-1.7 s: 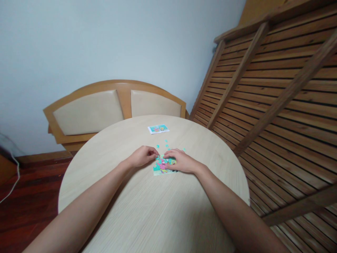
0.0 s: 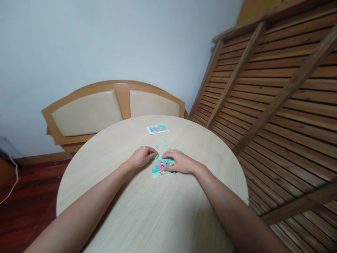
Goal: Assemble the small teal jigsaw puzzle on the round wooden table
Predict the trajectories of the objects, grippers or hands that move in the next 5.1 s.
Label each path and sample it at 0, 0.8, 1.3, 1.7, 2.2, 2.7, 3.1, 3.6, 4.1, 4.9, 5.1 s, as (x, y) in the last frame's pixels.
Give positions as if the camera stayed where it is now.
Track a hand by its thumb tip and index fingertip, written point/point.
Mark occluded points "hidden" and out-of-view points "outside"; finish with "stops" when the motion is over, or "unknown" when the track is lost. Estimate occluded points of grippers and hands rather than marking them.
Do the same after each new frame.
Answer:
small teal puzzle piece: (157, 156) (157, 158) (153, 156) (149, 153) hidden hidden hidden hidden hidden hidden hidden
small teal puzzle piece: hidden hidden hidden (153, 150) (153, 150) (152, 153) (152, 155) (159, 154) (160, 157) stops
left hand: (156, 155)/(159, 157) (156, 160)/(156, 158) (151, 158)/(152, 159) (144, 155)/(146, 155) (149, 156)/(152, 154) (152, 156)/(153, 156) (153, 157)/(153, 156) (161, 155)/(159, 157) (159, 156)/(159, 159) (157, 158)/(160, 159) (156, 158)/(160, 159)
right hand: (163, 170)/(162, 161) (163, 170)/(162, 161) (163, 170)/(162, 161) (164, 170)/(163, 161) (171, 158)/(170, 155) (167, 165)/(166, 157) (167, 166)/(165, 158) stops

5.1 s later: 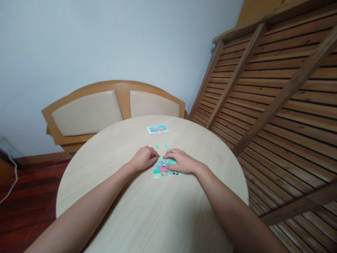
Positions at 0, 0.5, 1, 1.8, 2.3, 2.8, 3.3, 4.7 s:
small teal puzzle piece: (158, 157) (151, 151) (151, 152) hidden hidden hidden hidden hidden
small teal puzzle piece: hidden hidden hidden (151, 153) (156, 155) (157, 156) (156, 157) (158, 159)
left hand: (156, 158)/(160, 159) (149, 152)/(151, 152) (148, 152)/(150, 152) (151, 154)/(151, 154) (153, 157)/(155, 156) (155, 156)/(157, 155) (155, 158)/(157, 157) (157, 158)/(156, 160)
right hand: (165, 168)/(162, 159) (166, 168)/(163, 160) (175, 155)/(173, 150) (180, 153)/(177, 151) (176, 154)/(173, 152) (170, 157)/(167, 155) (170, 157)/(167, 156) (165, 165)/(164, 158)

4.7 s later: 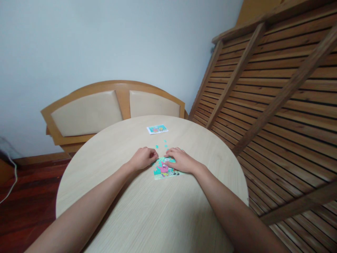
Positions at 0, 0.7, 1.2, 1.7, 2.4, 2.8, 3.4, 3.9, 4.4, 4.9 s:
left hand: (156, 157)/(156, 160) (154, 157)/(156, 158) (151, 154)/(153, 150) (155, 157)/(157, 157) (158, 159)/(160, 159) (158, 160)/(159, 161) (152, 161)/(152, 160) (156, 158)/(158, 157) (156, 158)/(158, 156) (164, 174)/(170, 162)
right hand: (165, 165)/(164, 158) (165, 164)/(164, 158) (167, 163)/(167, 158) (170, 163)/(169, 156) (169, 163)/(167, 157) (170, 161)/(168, 156) (183, 153)/(180, 150) (182, 151)/(177, 152) (180, 153)/(179, 152) (182, 153)/(181, 154)

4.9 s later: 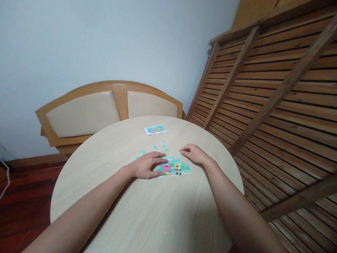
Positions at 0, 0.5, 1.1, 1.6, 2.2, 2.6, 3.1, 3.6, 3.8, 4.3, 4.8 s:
partly assembled teal cartoon jigsaw puzzle: (173, 167) (173, 167) (173, 167) (173, 167) (173, 167) (173, 167) (172, 166) (165, 165) stops
small teal puzzle piece: (181, 152) (181, 154) (175, 155) (174, 156) (171, 157) hidden hidden hidden hidden hidden hidden
left hand: (162, 175)/(168, 162) (163, 175)/(169, 164) (162, 175)/(168, 165) (163, 175)/(169, 165) (159, 166)/(163, 159) (150, 157)/(152, 152) (162, 171)/(168, 166) (150, 157)/(154, 156) (144, 153)/(146, 149) (150, 158)/(153, 155) (143, 152)/(145, 152)
right hand: (180, 153)/(179, 154) (181, 156)/(180, 154) (174, 157)/(174, 156) (175, 157)/(173, 156) (172, 157)/(170, 157) (171, 153)/(169, 152) (178, 153)/(173, 150) (180, 153)/(175, 154) (173, 152)/(168, 147) (174, 151)/(168, 148) (179, 153)/(173, 151)

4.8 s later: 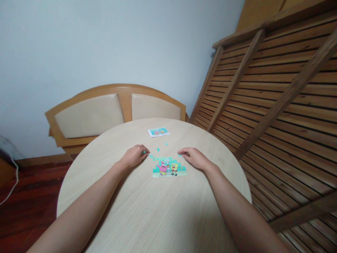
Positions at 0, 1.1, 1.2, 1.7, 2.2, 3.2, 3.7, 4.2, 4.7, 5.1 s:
small teal puzzle piece: (151, 156) (151, 156) (151, 156) (150, 158) (162, 155) (165, 152) (174, 155) (174, 157) (174, 157) (178, 154)
left hand: (147, 154)/(149, 155) (151, 159)/(152, 157) (151, 159)/(153, 156) (151, 160)/(149, 158) (161, 159)/(161, 156) (168, 155)/(163, 151) (168, 170)/(171, 165) stops
right hand: (183, 156)/(177, 154) (184, 155)/(179, 153) (183, 155)/(178, 154) (182, 156)/(177, 154) (167, 159)/(164, 152) (167, 155)/(166, 155) (175, 156)/(174, 155) (175, 157)/(173, 157) (175, 158)/(174, 157) (179, 154)/(177, 154)

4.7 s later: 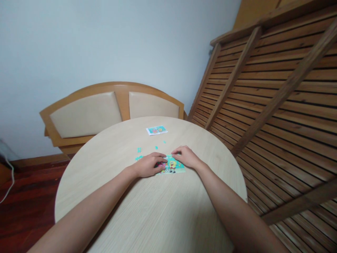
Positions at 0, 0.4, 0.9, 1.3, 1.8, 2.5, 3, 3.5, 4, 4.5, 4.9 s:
left hand: (166, 168)/(169, 164) (166, 168)/(169, 164) (166, 168)/(168, 164) (165, 168)/(168, 163) (152, 154)/(154, 151) (139, 152)/(144, 150) (140, 151)/(143, 149) (141, 154)/(141, 154) (152, 153)/(155, 149) (147, 152)/(150, 152) (138, 152)/(137, 153)
right hand: (173, 156)/(172, 155) (177, 152)/(174, 152) (179, 155)/(178, 153) (177, 157)/(176, 155) (180, 154)/(179, 153) (180, 154)/(179, 152) (179, 154)/(178, 152) (180, 154)/(178, 152) (185, 152)/(182, 151) (189, 152)/(188, 153) (186, 155)/(185, 153)

